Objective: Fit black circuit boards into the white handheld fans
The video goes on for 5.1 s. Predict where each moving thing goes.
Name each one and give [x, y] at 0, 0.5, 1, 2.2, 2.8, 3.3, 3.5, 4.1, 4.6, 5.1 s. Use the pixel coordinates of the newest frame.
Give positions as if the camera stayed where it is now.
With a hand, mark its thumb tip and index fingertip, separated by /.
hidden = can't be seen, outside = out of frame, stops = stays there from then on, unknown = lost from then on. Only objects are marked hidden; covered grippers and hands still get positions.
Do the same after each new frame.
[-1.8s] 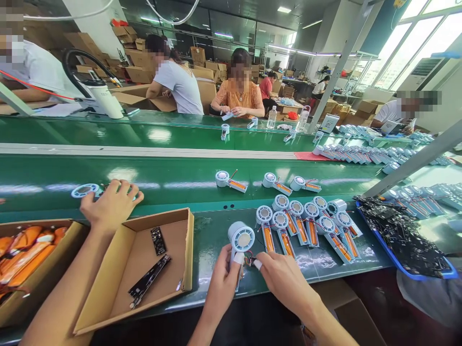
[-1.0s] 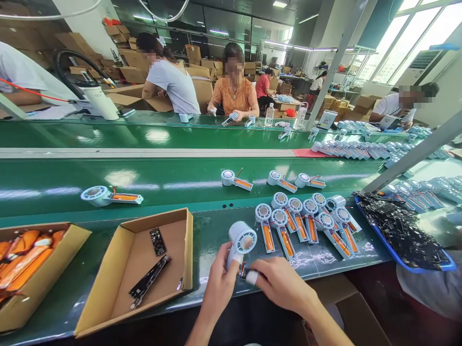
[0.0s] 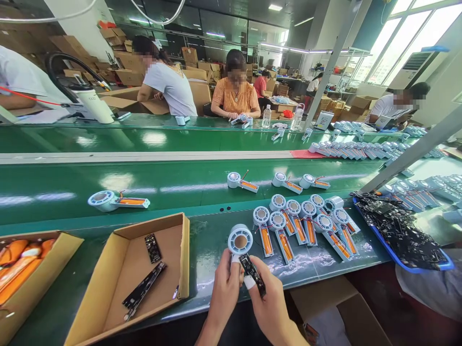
white handheld fan: [238, 254] [235, 250] [239, 257] [233, 252] [230, 256] [227, 254] [225, 255] [223, 256] [217, 255] [208, 253]
black circuit board: [253, 274] [245, 270] [248, 266] [237, 276] [229, 276] [237, 274] [235, 273] [236, 275] [230, 257] [199, 267]
white handheld fan: [240, 183] [240, 183] [240, 183] [240, 183] [240, 183] [257, 177] [200, 183] [236, 197] [246, 215] [248, 217]
white handheld fan: [115, 201] [115, 201] [115, 201] [115, 201] [115, 201] [115, 201] [115, 201] [215, 200] [231, 218] [231, 218]
left hand: [242, 257]/[242, 258] [240, 259]/[235, 251] [237, 253]/[242, 246] [231, 253]/[231, 247] [226, 257]/[224, 260] [227, 256]/[229, 257] [226, 256]/[228, 257] [226, 259]/[229, 264] [231, 263]/[225, 251] [147, 276]/[151, 278]
right hand: [252, 278]/[249, 259] [245, 276]/[241, 250] [254, 275]/[247, 258] [243, 287]/[234, 251] [233, 296]/[226, 264] [240, 167]/[244, 165] [192, 191]/[195, 185] [228, 208]/[234, 208] [249, 228]/[245, 223] [263, 242]/[256, 233]

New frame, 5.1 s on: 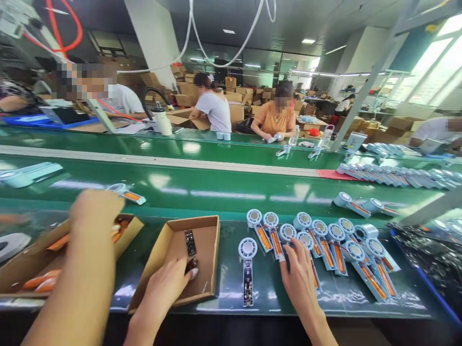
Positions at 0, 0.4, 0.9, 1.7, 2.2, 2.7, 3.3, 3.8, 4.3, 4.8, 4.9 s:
white handheld fan: [258, 229] [257, 228] [269, 249] [271, 265] [267, 268] stops
black circuit board: [191, 266] [180, 248] [254, 297] [248, 284] [247, 268] [245, 272] [255, 281] [248, 277] [250, 274] [254, 279] [255, 280]
left hand: [185, 266]/[187, 269] [172, 257]/[175, 265] [253, 293]/[257, 291] [252, 279]/[254, 278] [251, 294]/[249, 270] [248, 275]/[254, 279] [264, 275]/[268, 279] [264, 273]/[262, 281] [257, 273]/[257, 274] [255, 283]/[257, 293] [252, 284]/[257, 287]
right hand: [286, 257]/[280, 247] [264, 241]/[261, 232] [277, 275]/[276, 260] [275, 275]/[270, 279] [271, 273]/[266, 267] [269, 275]/[266, 266] [272, 275]/[265, 262] [266, 276]/[257, 276] [268, 278]/[262, 277] [267, 279]/[262, 281] [267, 281]/[262, 282]

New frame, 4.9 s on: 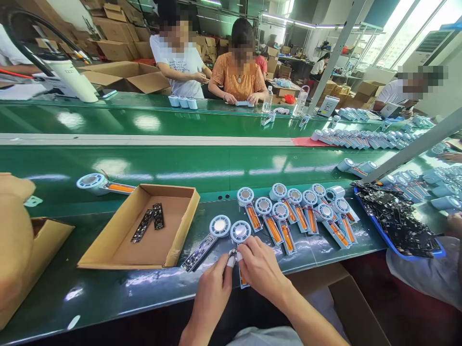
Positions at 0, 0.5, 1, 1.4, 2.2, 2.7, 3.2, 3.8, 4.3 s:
shallow cardboard box: [144, 229] [144, 229] [144, 229] [144, 229] [147, 247] [148, 252] stops
left hand: [229, 262]/[235, 262] [231, 260]/[235, 270] [230, 263]/[236, 268] [233, 263]/[234, 275] [233, 261]/[234, 259] [231, 262]/[236, 253] [228, 261]/[235, 261] [235, 257]/[240, 257] [233, 257]/[238, 266]
right hand: [244, 255]/[239, 257] [245, 255]/[240, 257] [245, 253]/[239, 254] [243, 251]/[236, 254] [170, 279]/[162, 285] [265, 251]/[247, 250] [241, 249]/[234, 252] [243, 255]/[234, 257] [243, 258]/[232, 257]

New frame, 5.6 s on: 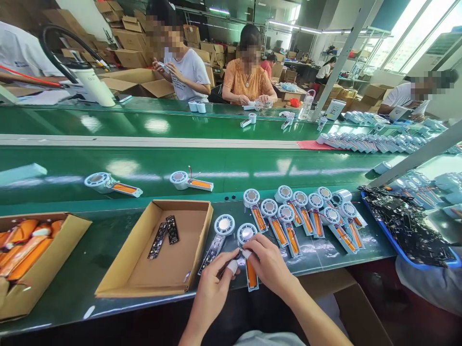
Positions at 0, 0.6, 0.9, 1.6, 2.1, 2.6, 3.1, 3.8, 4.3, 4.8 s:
black circuit board: [232, 261] [234, 263] [235, 264] [236, 264] [241, 258] [239, 259] [245, 261] [272, 276] [271, 272] [278, 260]
left hand: [235, 263]/[242, 253] [232, 268]/[241, 248] [232, 270]/[245, 250] [232, 269]/[241, 256] [236, 270]/[246, 252] [233, 265]/[247, 252] [235, 271]/[245, 257] [250, 253]/[255, 259] [252, 262]/[248, 246] [251, 261]/[247, 248]
right hand: [250, 251]/[240, 250] [256, 254]/[249, 253] [251, 257]/[244, 256] [251, 257]/[244, 260] [251, 252]/[248, 261] [249, 250]/[240, 249] [245, 255]/[242, 256] [260, 263]/[261, 263] [266, 247]/[264, 254] [274, 265]/[269, 249]

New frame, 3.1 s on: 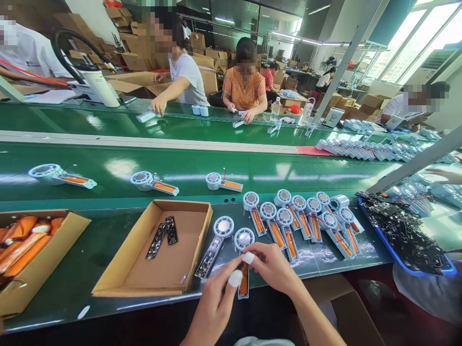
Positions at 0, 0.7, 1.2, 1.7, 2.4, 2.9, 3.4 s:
black circuit board: [243, 263] [268, 279] [269, 275] [277, 263] [257, 273] [253, 265] [258, 270]
left hand: [233, 272]/[243, 259] [249, 255]/[253, 262] [250, 265]/[246, 248] [249, 263]/[245, 250] [240, 257]/[245, 249] [239, 257]/[241, 249] [236, 253]/[239, 244]
right hand: [243, 257]/[240, 258] [258, 265]/[259, 265] [265, 248]/[262, 256] [272, 268]/[267, 251] [250, 279]/[261, 296] [251, 264]/[255, 291] [259, 273]/[250, 255]

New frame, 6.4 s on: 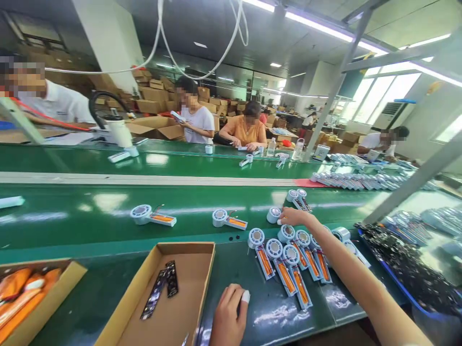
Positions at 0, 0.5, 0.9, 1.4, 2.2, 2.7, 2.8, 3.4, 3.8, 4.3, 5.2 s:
white handheld fan: [280, 217] [244, 212] [239, 216] [259, 273] stops
white handheld fan: [227, 220] [231, 221] [224, 226] [243, 288] [241, 287] [240, 304] [240, 304] [236, 306] stops
black circuit board: [154, 294] [154, 294] [154, 294] [175, 302] [216, 318] [225, 330] [220, 331] [216, 333] [226, 333] [228, 328] [226, 322]
left hand: [243, 295]/[248, 299] [245, 293]/[247, 302] [235, 304]/[239, 291] [161, 282]/[163, 287] [211, 307]/[213, 304] [243, 315]/[246, 325] [238, 315]/[240, 323] [225, 328]/[227, 326] [234, 328]/[236, 345] [223, 342]/[236, 328] [223, 332]/[231, 310]
right hand: [279, 221]/[278, 216] [230, 222]/[232, 217] [224, 235]/[230, 237] [251, 306]/[251, 283] [249, 300]/[240, 301] [254, 320]/[242, 328] [256, 316]/[243, 319] [246, 316]/[233, 320] [241, 320]/[233, 328] [241, 321]/[235, 329] [262, 318]/[250, 310]

